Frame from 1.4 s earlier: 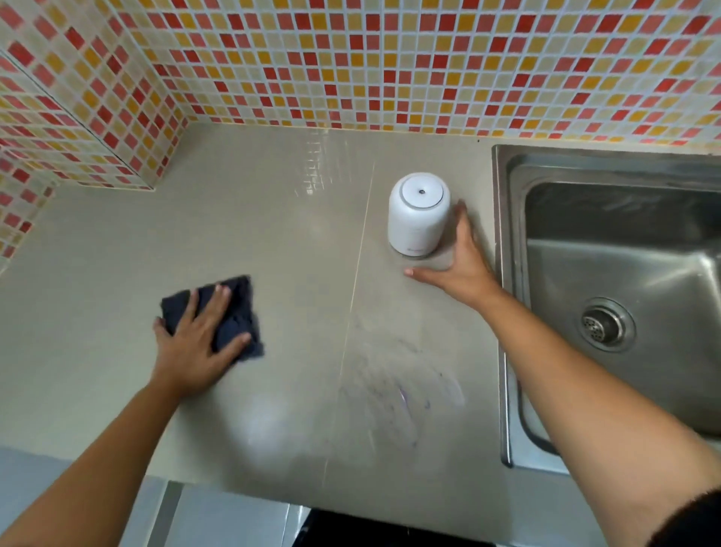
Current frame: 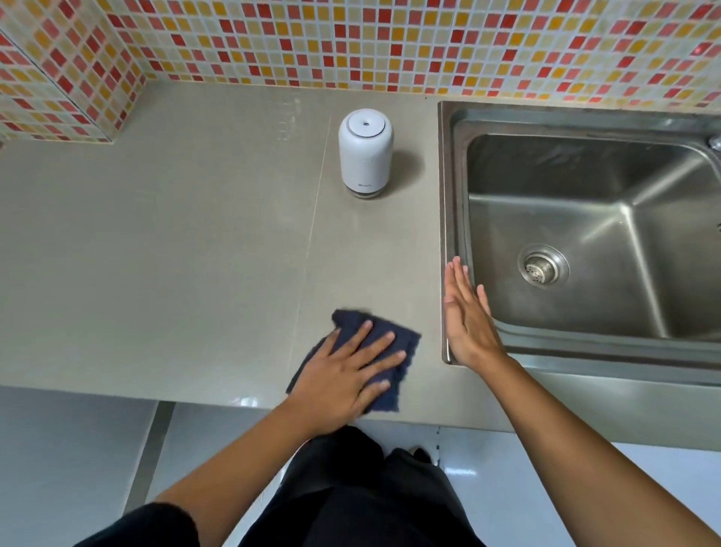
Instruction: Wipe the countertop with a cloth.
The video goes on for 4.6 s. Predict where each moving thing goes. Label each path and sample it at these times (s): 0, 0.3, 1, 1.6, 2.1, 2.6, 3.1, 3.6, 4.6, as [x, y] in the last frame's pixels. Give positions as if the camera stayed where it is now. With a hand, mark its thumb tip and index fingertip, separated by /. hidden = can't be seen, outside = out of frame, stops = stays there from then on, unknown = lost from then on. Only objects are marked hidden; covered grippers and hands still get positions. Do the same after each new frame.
dark blue cloth: [360, 360] [325, 292] [381, 371] [329, 395] [248, 381] [202, 371] [322, 376] [357, 366] [421, 315]
left hand: [384, 374]/[398, 346] [360, 294]/[357, 264] [403, 399]/[411, 372] [345, 418]/[357, 386] [243, 386]/[242, 356] [217, 380]/[217, 351] [327, 394]/[336, 359] [371, 393]/[385, 363] [432, 339]/[443, 312]
right hand: [452, 295]/[451, 260] [449, 299]/[447, 261] [455, 303]/[447, 264] [436, 312]/[439, 270] [376, 366]/[379, 319] [339, 352]/[337, 301] [413, 305]/[421, 268] [438, 301]/[445, 260] [484, 264]/[467, 273]

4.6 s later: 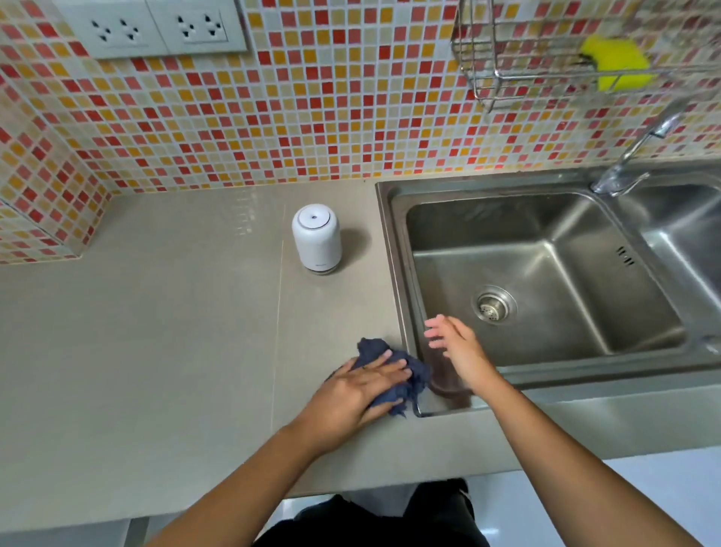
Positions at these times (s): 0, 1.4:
dark blue cloth: [385, 376] outside
left hand: [398, 397]/[405, 369] outside
right hand: [435, 317]/[422, 327] outside

